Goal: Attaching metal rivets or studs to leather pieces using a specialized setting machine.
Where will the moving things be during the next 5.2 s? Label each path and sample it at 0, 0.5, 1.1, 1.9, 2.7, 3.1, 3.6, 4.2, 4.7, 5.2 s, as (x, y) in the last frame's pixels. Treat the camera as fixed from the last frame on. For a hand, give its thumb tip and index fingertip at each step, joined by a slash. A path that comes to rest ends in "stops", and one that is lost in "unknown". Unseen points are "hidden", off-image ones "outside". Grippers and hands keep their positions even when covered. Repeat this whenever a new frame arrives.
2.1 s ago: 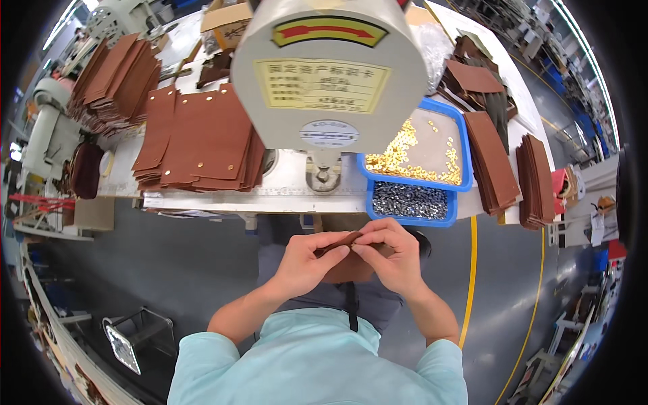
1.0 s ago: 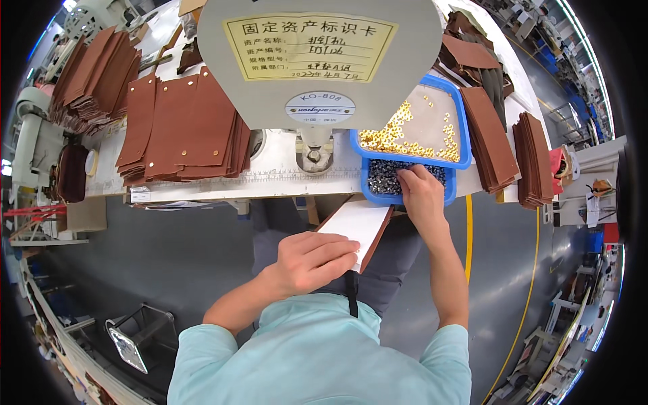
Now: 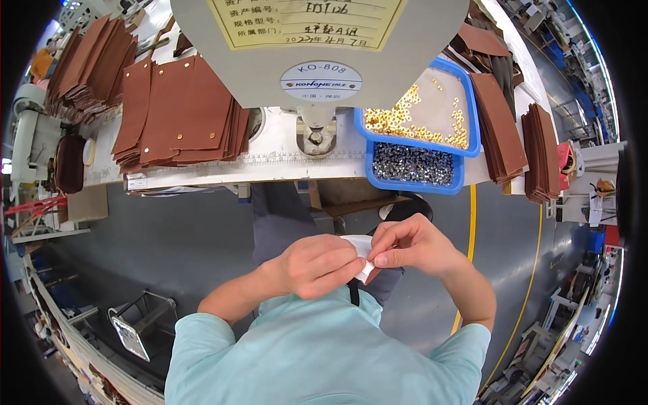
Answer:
brown leather piece with white backing: (356, 253) (354, 252) (352, 260) (356, 251) (348, 263) (346, 234) (354, 253) (350, 237) (351, 245) (364, 237)
left hand: (352, 262)/(359, 258) (355, 268)/(361, 270) (357, 274)/(349, 280) (352, 270)/(356, 268) (358, 278)/(363, 247) (297, 230)/(295, 221) (348, 236)/(347, 233) (342, 215)/(348, 198) (354, 220)/(360, 200) (357, 231)/(364, 212)
right hand: (376, 262)/(371, 258) (378, 265)/(374, 262) (371, 268)/(368, 263) (371, 269)/(366, 257) (360, 265)/(361, 257) (398, 244)/(397, 229) (402, 139)/(401, 135) (405, 138)/(405, 133) (366, 214)/(369, 206) (396, 173)/(393, 166)

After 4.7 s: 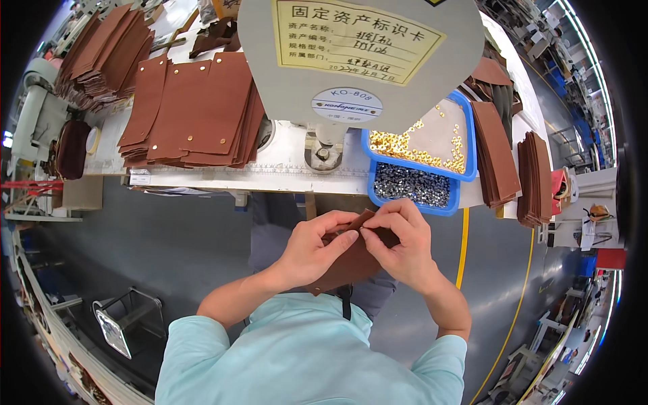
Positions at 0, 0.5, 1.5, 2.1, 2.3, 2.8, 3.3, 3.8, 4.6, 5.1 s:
brown leather piece with white backing: (349, 258) (362, 251) (350, 261) (360, 274) (360, 274) (359, 266) (347, 255) (336, 254) (327, 249) (338, 251)
left hand: (354, 235)/(360, 216) (356, 246)/(364, 228) (354, 276)/(359, 277) (353, 273)/(357, 270) (355, 273)/(358, 270) (349, 264)/(353, 256) (341, 244)/(346, 233) (340, 251)/(344, 234) (311, 238)/(317, 229) (325, 233)/(329, 224)
right hand: (365, 230)/(370, 222) (396, 193)/(393, 186) (376, 267)/(372, 260) (374, 267)/(366, 259) (374, 268)/(366, 260) (358, 275)/(360, 257) (354, 259)/(359, 243) (343, 256)/(357, 245) (395, 119)/(396, 112) (410, 121)/(409, 117)

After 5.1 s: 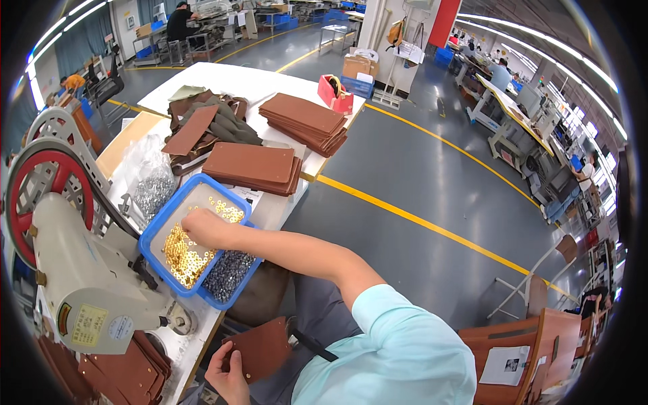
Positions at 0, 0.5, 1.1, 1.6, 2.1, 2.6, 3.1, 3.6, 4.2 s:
brown leather piece with white backing: (258, 349) (234, 339) (237, 352) (239, 349) (247, 326) (249, 328) (249, 349) (243, 350) (243, 353)
small gold stud: hidden (233, 292) (240, 338) hidden hidden hidden hidden hidden hidden
left hand: (237, 353)/(233, 346) (237, 343)/(225, 331) (241, 343)/(235, 331) (238, 346)/(232, 340) (240, 339)/(238, 331) (241, 343)/(242, 336) (256, 356)/(255, 353) (266, 357)/(264, 354) (266, 362)/(263, 355)
right hand: (193, 237)/(191, 235) (236, 293)/(227, 280) (243, 335)/(232, 327) (240, 336)/(234, 334) (235, 273)/(233, 269) (230, 305)/(230, 304) (258, 346)/(257, 348) (267, 342)/(265, 342) (264, 347)/(263, 347)

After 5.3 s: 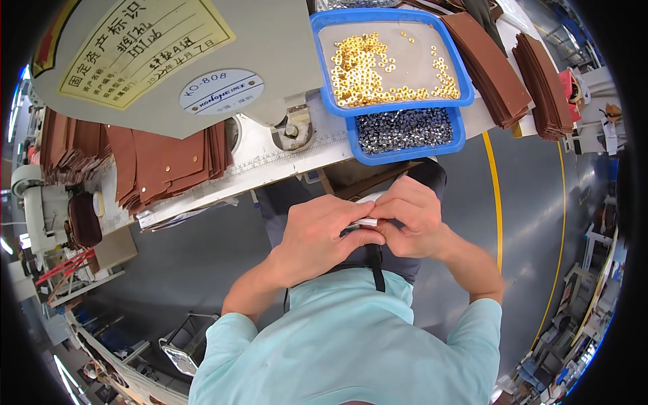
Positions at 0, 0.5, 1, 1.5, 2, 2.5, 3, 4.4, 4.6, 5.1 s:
brown leather piece with white backing: (364, 218) (363, 200) (129, 173) (131, 158) stops
brown leather piece with white backing: (488, 66) (488, 66) (488, 66) (488, 66) (484, 64) (481, 62) (498, 58) (355, 217) (360, 222) (371, 213)
left hand: (377, 240)/(372, 203) (332, 236)/(334, 218) (138, 170)/(123, 151) (136, 151)/(128, 137) (332, 221)/(336, 217) (350, 227)/(355, 222) (383, 207)/(382, 185) (352, 181)/(359, 162) (358, 187)/(370, 170) (366, 202)/(369, 180)
right hand: (377, 219)/(374, 214) (406, 179)/(393, 165) (362, 204)/(354, 192) (424, 176)/(421, 168) (493, 98)/(507, 70) (493, 92)/(503, 75) (499, 134)/(503, 126) (379, 179)/(375, 174) (375, 188)/(372, 180) (375, 190)/(379, 182)

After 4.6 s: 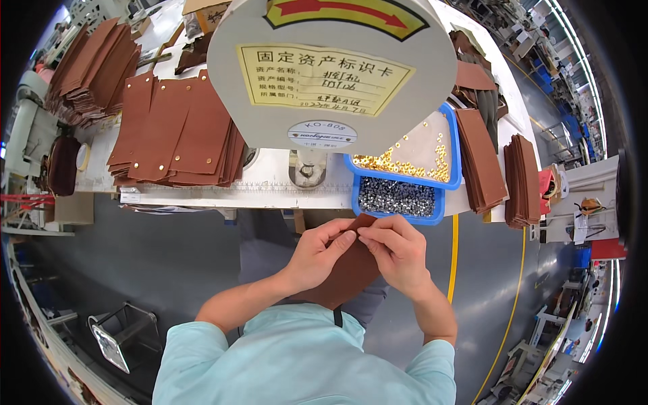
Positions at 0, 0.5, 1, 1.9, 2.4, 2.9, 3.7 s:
brown leather piece with white backing: (346, 263) (357, 259) (358, 256) (333, 247) (328, 248) (346, 271) (349, 280)
left hand: (352, 234)/(363, 223) (354, 249)/(360, 231) (351, 258)/(356, 252) (352, 272)/(355, 273) (347, 281)/(350, 279) (352, 294)/(356, 290) (351, 292)/(358, 266)
right hand: (365, 239)/(366, 231) (363, 240)/(368, 235) (381, 198)/(380, 192) (364, 269)/(361, 267) (361, 276)/(359, 272) (360, 304)/(362, 285) (363, 285)/(364, 275)

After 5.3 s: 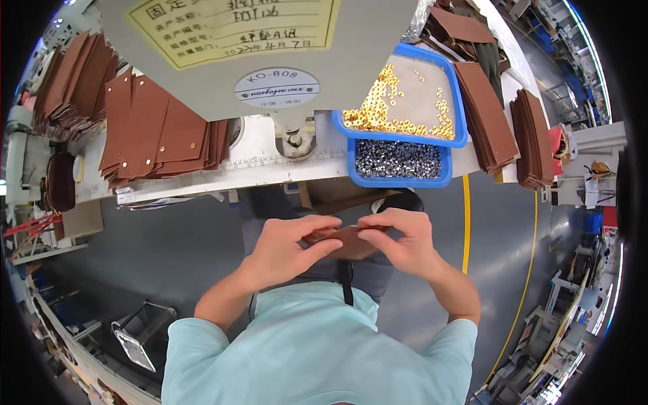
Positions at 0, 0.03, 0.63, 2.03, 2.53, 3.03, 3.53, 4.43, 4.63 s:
brown leather piece with white backing: (346, 243) (347, 245) (337, 239) (333, 232) (333, 237) (342, 224) (347, 221) (338, 237) (342, 245)
left hand: (340, 244)/(335, 218) (339, 243)/(337, 219) (326, 203)/(334, 207) (334, 202)/(348, 203) (339, 214)/(350, 215) (336, 228)/(339, 218) (334, 242)/(324, 249) stops
right hand: (365, 232)/(363, 224) (363, 229)/(361, 221) (403, 90)/(403, 85) (363, 213)/(355, 203) (352, 225)/(354, 215) (371, 201)/(365, 191) (387, 159)/(384, 154) (354, 233)/(345, 221) (352, 233)/(344, 223)

